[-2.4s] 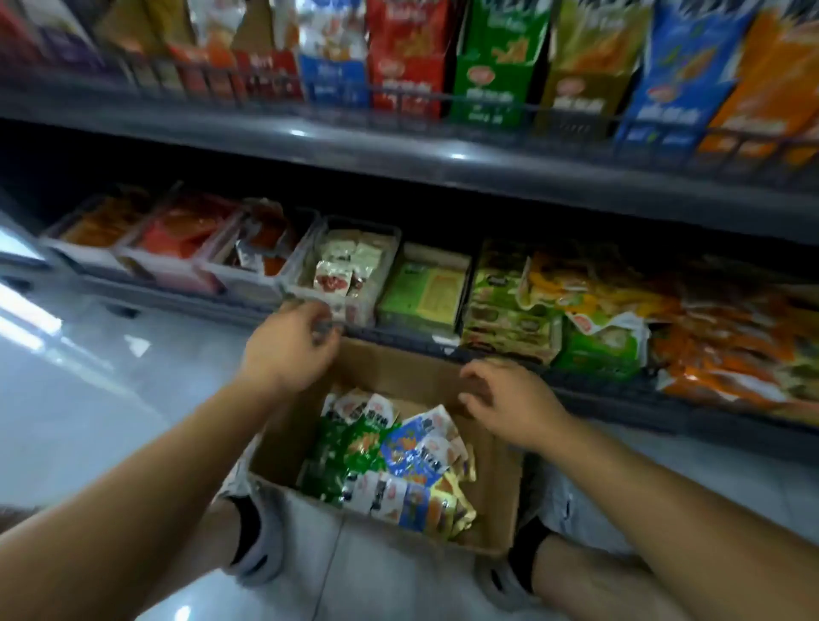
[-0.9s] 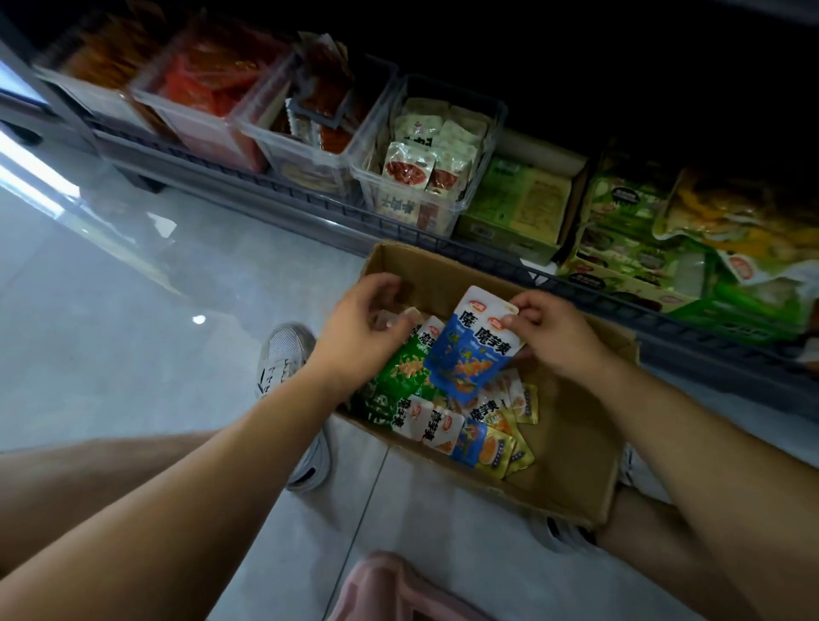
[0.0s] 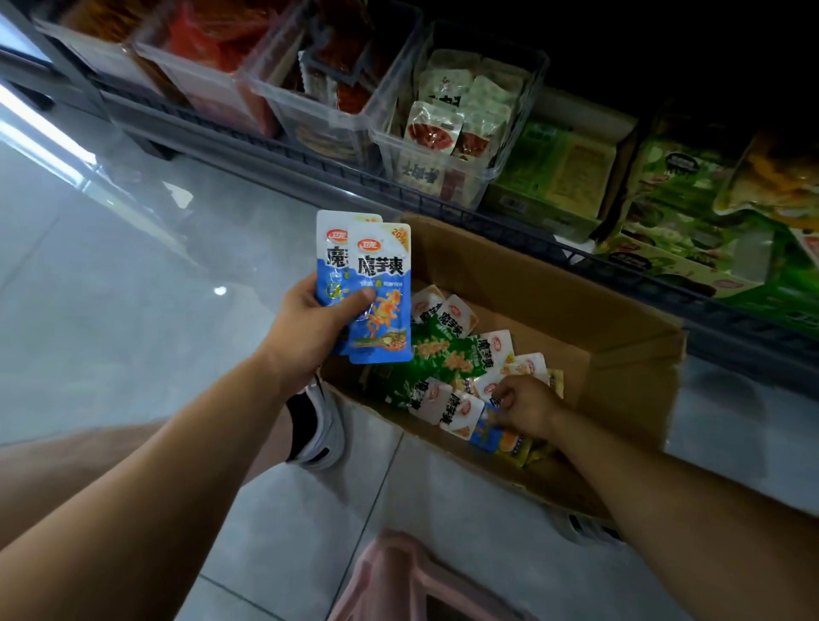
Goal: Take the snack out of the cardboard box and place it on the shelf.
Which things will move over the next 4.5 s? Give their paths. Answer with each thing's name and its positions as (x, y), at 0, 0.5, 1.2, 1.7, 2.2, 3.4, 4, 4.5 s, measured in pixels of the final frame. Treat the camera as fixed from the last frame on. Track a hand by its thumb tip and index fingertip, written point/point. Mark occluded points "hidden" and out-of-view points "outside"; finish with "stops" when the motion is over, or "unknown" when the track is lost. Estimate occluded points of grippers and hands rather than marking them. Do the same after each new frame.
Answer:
blue snack packet: (380, 292) (389, 292) (392, 316) hidden hidden hidden hidden hidden
blue snack packet: hidden (505, 363) (450, 305) (337, 276) (339, 265) (343, 266) (343, 266) (367, 275)
blue snack packet: hidden hidden hidden hidden hidden (430, 340) (434, 333) (447, 261)
left hand: (368, 294)/(366, 281) (382, 290)/(377, 278) (404, 303)/(411, 294) (345, 297)/(339, 277) (343, 286)/(335, 266) (347, 283)/(338, 262) (347, 283)/(338, 263) (369, 294)/(365, 271)
right hand: (489, 426)/(493, 402) (528, 355)/(527, 354) (456, 344)/(467, 296) (510, 322)/(503, 315) (464, 407)/(455, 358) (435, 344)/(451, 321) (434, 341)/(445, 331) (453, 259)/(456, 254)

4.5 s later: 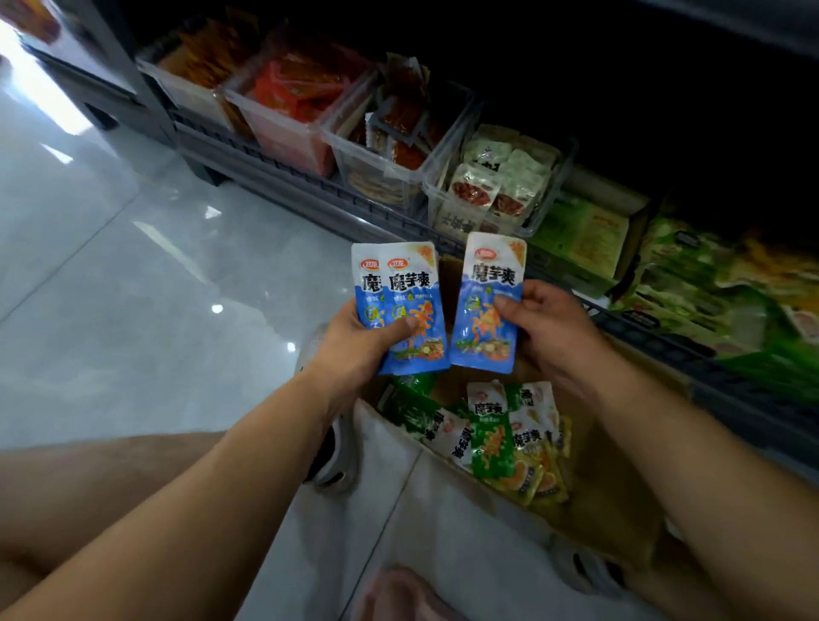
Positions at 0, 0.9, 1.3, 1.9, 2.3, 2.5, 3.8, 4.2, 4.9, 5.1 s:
blue snack packet: (489, 303) (793, 281) outside hidden hidden outside hidden hidden hidden hidden
green snack packet: hidden hidden hidden hidden hidden hidden hidden (512, 436) (490, 424) (496, 415)
left hand: (414, 326)/(411, 306) (711, 266)/(729, 248) outside unknown
right hand: (491, 303)/(495, 299) (793, 283)/(773, 259) outside unknown

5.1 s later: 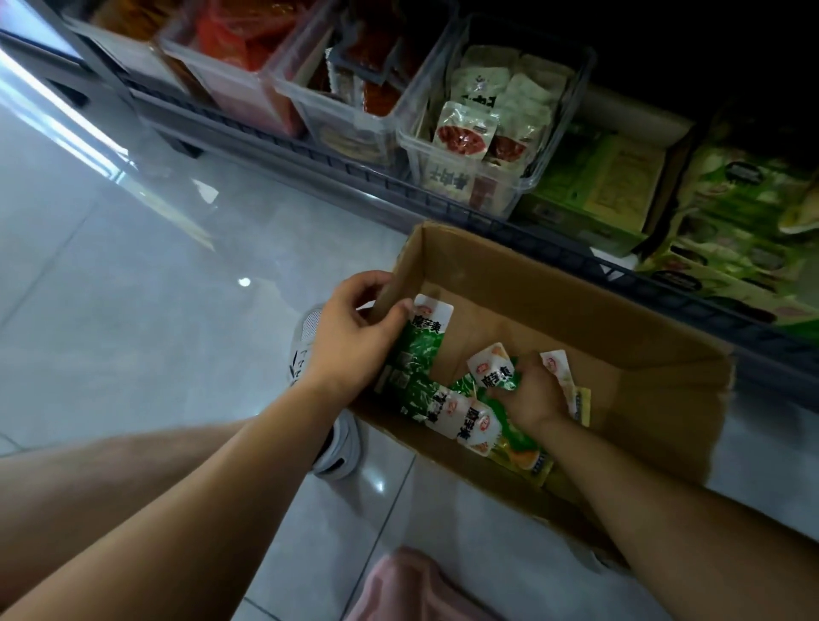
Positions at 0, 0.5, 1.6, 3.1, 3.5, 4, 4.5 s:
green snack packet: (504, 394) (389, 309) (347, 287) (330, 344) (324, 356) (346, 384) hidden
green snack packet: (420, 338) hidden (465, 320) (360, 311) (354, 316) (389, 333) (421, 374)
green snack packet: (425, 401) (425, 401) (425, 401) (424, 403) (448, 363) (479, 326) (478, 363)
left hand: (409, 303)/(396, 280) (388, 293)/(386, 293) (347, 274)/(347, 277) (344, 309)/(337, 294) (341, 314)/(333, 299) (375, 333)/(366, 311) (428, 366)/(425, 341)
right hand: (485, 390)/(510, 370) (429, 286)/(417, 287) (466, 300)/(454, 293) (441, 401)/(441, 392) (466, 364)/(466, 369) (509, 341)/(488, 327) (495, 306)/(496, 333)

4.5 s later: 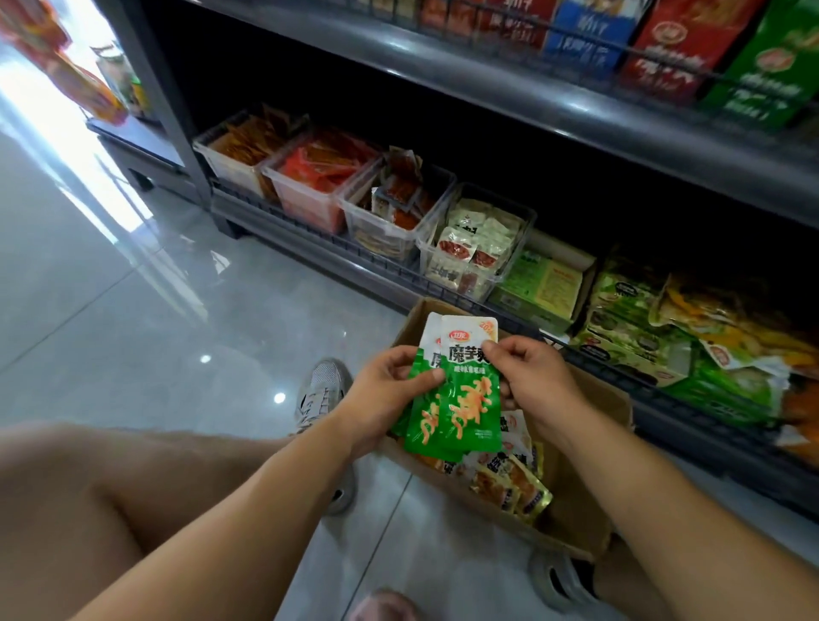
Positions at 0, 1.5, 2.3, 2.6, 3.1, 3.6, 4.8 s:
green snack packet: (470, 383) (417, 356) (439, 375) hidden hidden hidden hidden
green snack packet: hidden (481, 409) (485, 390) (454, 384) (415, 362) (415, 361) hidden
green snack packet: hidden hidden hidden hidden (459, 427) (459, 434) (530, 383)
left hand: (440, 378)/(436, 365) (409, 356)/(403, 346) (435, 370)/(429, 362) (449, 376)/(439, 363) (409, 361)/(395, 347) (407, 362)/(395, 348) (515, 383)/(502, 363)
right hand: (483, 343)/(483, 360) (508, 399)/(514, 401) (487, 336)/(481, 336) (464, 356)/(469, 338) (480, 419)/(482, 410) (465, 423)/(472, 411) (531, 343)/(547, 312)

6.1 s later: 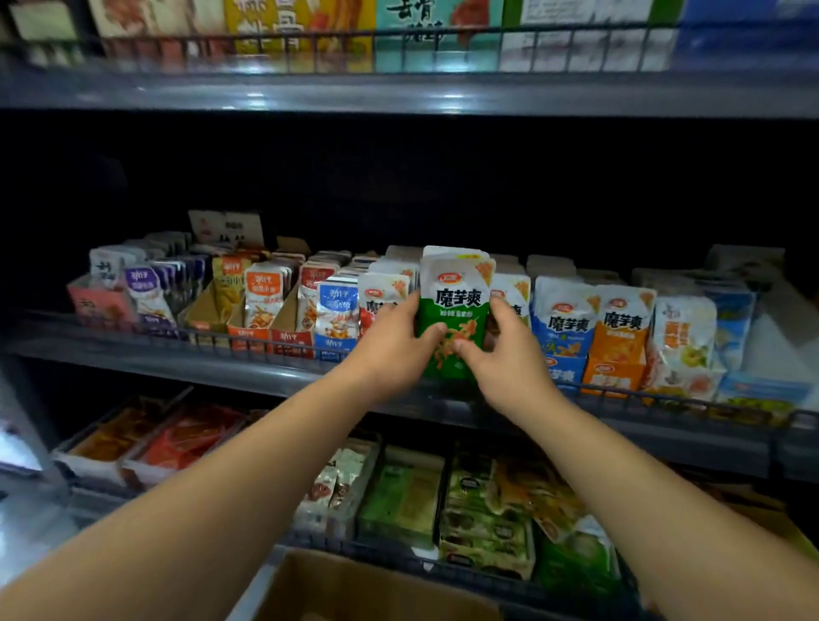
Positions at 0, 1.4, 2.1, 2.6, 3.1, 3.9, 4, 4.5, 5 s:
green snack packet: (454, 316) (445, 288) (445, 301) (444, 311) (442, 315) hidden hidden hidden hidden
left hand: (445, 322)/(443, 301) (418, 303)/(416, 273) (420, 315)/(422, 290) (421, 311)/(414, 314) (400, 333)/(382, 340) (304, 620)/outside outside outside outside
right hand: (451, 340)/(472, 296) (451, 305)/(456, 284) (451, 322)/(458, 310) (449, 329)/(469, 319) (459, 357)/(464, 340) outside outside outside outside

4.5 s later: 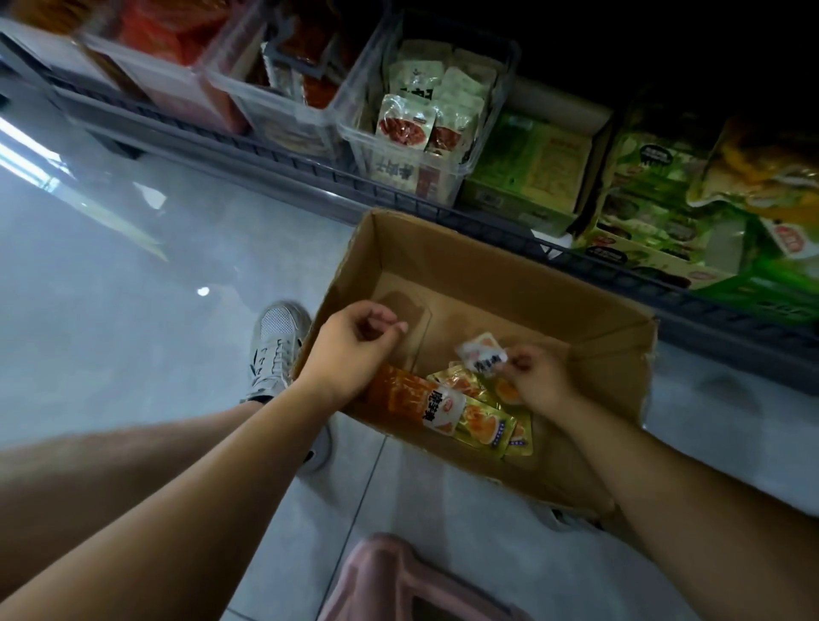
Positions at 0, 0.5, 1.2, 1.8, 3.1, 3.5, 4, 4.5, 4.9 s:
yellow snack packet: (494, 369) (393, 313) (380, 317) (370, 311) (369, 313) (389, 304) (369, 303) (368, 299) (382, 307)
yellow snack packet: hidden hidden (488, 364) (413, 305) (404, 313) (404, 302) (384, 303) (384, 300) (396, 305)
yellow snack packet: hidden (464, 423) (464, 423) (464, 423) (495, 321) (435, 320) (412, 319) (412, 319) (425, 323)
yellow snack packet: hidden hidden (508, 435) (508, 435) (508, 435) (508, 435) (512, 415) (501, 382) (477, 334)
left hand: (405, 325)/(399, 322) (392, 321)/(397, 313) (382, 318)/(385, 313) (408, 329)/(403, 309) (400, 324)/(393, 306) (428, 331)/(419, 310) (404, 327)/(395, 309) (404, 324)/(394, 305) (424, 333)/(416, 311)
right hand: (497, 368)/(500, 366) (466, 352)/(465, 350) (507, 357)/(504, 359) (448, 312)/(443, 310) (508, 313)/(512, 319) (460, 311)/(458, 321) (494, 382)/(514, 376) (505, 359)/(510, 358) (494, 297)/(497, 296)

